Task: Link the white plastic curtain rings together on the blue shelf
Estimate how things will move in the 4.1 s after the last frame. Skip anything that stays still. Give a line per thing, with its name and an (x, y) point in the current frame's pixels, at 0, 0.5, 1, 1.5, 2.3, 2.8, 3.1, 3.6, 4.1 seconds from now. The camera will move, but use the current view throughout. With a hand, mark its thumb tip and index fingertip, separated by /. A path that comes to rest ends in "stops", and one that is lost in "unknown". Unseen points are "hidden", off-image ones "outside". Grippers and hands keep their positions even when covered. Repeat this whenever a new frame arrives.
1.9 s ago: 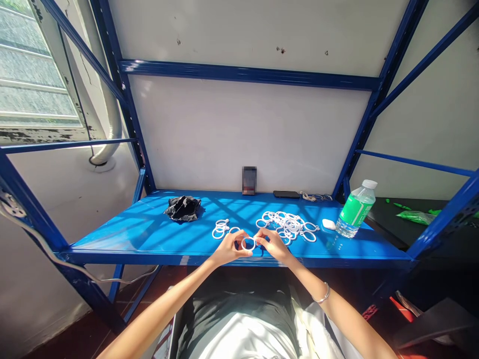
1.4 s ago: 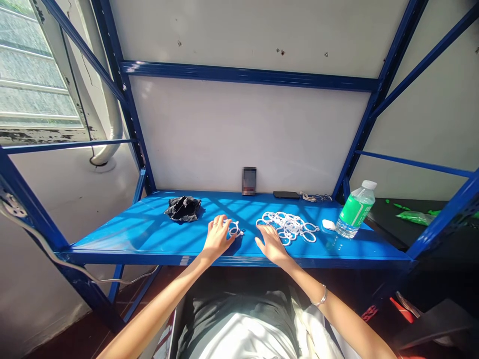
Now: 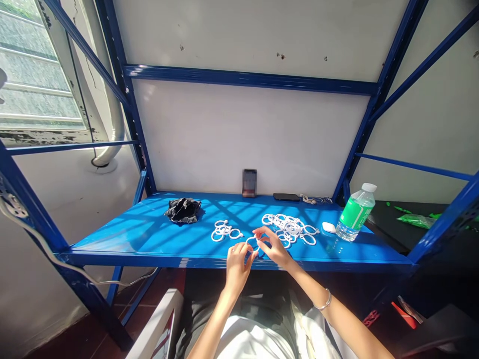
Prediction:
left hand: (255, 251)/(254, 254) (256, 251)/(250, 241) (254, 242)/(257, 251) (253, 239)/(253, 236) (258, 247)/(253, 238) (259, 249)/(254, 238) (259, 250)/(254, 239) (259, 249)/(255, 241) (251, 243)/(247, 235)

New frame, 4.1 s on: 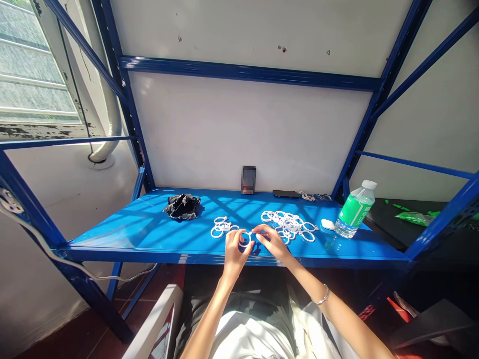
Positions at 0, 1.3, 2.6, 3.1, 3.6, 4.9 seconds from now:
white plastic curtain ring: (245, 238) (223, 230) hidden hidden hidden hidden
white plastic curtain ring: hidden (263, 223) (251, 237) stops
left hand: (251, 240)/(247, 232) (235, 234)/(230, 225) (250, 242)/(251, 229) stops

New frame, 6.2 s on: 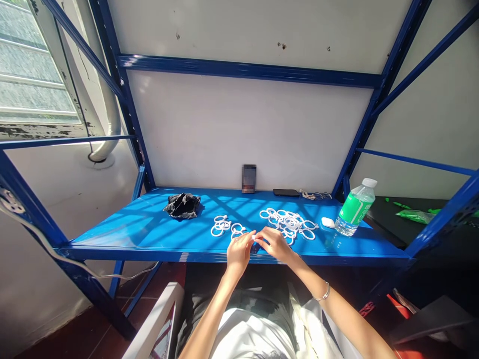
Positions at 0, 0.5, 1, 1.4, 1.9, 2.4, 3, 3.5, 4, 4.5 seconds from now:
white plastic curtain ring: (251, 237) (241, 230) (238, 236) hidden hidden hidden hidden hidden hidden hidden
left hand: (250, 239)/(255, 232) (240, 234)/(245, 226) (230, 231)/(230, 220) (247, 236)/(251, 229) (254, 239)/(255, 238) (257, 242)/(256, 242) (256, 237)/(251, 225) (256, 238)/(251, 230) stops
right hand: (256, 239)/(256, 240) (262, 227)/(262, 216) (261, 229)/(259, 221) (259, 238)/(252, 235) (262, 232)/(255, 227) (260, 233)/(252, 232) (260, 231)/(256, 231) stops

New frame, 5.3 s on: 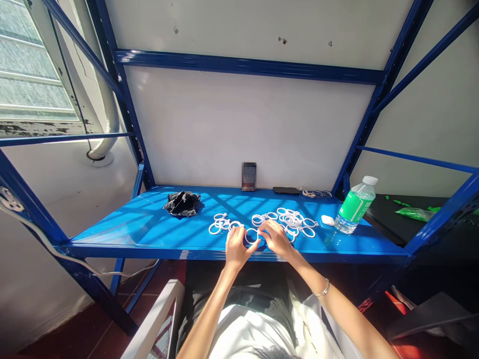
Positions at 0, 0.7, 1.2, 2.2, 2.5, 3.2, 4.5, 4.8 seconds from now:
white plastic curtain ring: (251, 236) (251, 237) (251, 238) (238, 228) hidden hidden hidden hidden
left hand: (257, 237)/(249, 236) (257, 237)/(249, 238) (256, 238)/(249, 240) (242, 227)/(236, 219) (247, 231)/(251, 223) (251, 228)/(253, 230) (255, 230)/(252, 223) (258, 233)/(254, 225)

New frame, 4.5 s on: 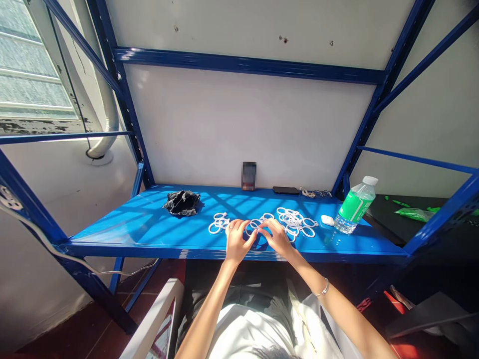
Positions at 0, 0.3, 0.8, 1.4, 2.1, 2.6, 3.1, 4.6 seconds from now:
white plastic curtain ring: (251, 229) (253, 229) (253, 229) (253, 231) (252, 233) (244, 225) (240, 228) hidden
left hand: (255, 230)/(252, 223) (258, 233)/(254, 224) (258, 233)/(252, 224) (260, 236)/(253, 230) (260, 237)/(252, 233) (249, 227)/(244, 219) (244, 227)/(240, 215) (251, 232)/(256, 231)

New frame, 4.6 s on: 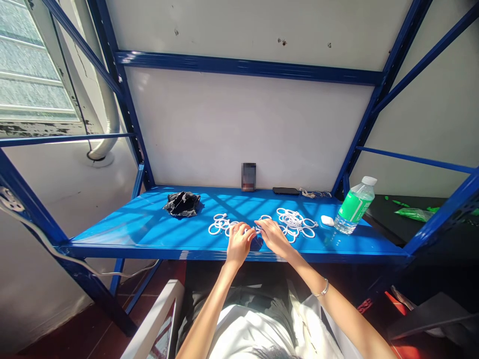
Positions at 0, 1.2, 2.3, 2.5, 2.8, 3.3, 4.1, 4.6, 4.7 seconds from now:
white plastic curtain ring: (254, 230) (251, 229) (250, 230) (250, 230) (251, 231) (252, 232) (241, 232) hidden hidden
left hand: (252, 232)/(256, 232) (249, 232)/(251, 223) (256, 234)/(251, 222) (255, 234)/(251, 223) (255, 235)/(251, 223) (258, 235)/(253, 225) (241, 224)/(233, 216) (253, 232)/(256, 225) (255, 233)/(257, 226)
right hand: (263, 230)/(253, 223) (258, 230)/(255, 230) (259, 231)/(255, 228) (259, 232)/(255, 228) (259, 230)/(255, 229) (260, 230)/(257, 232) (269, 225)/(263, 221) (269, 222)/(262, 220) (267, 222)/(260, 218)

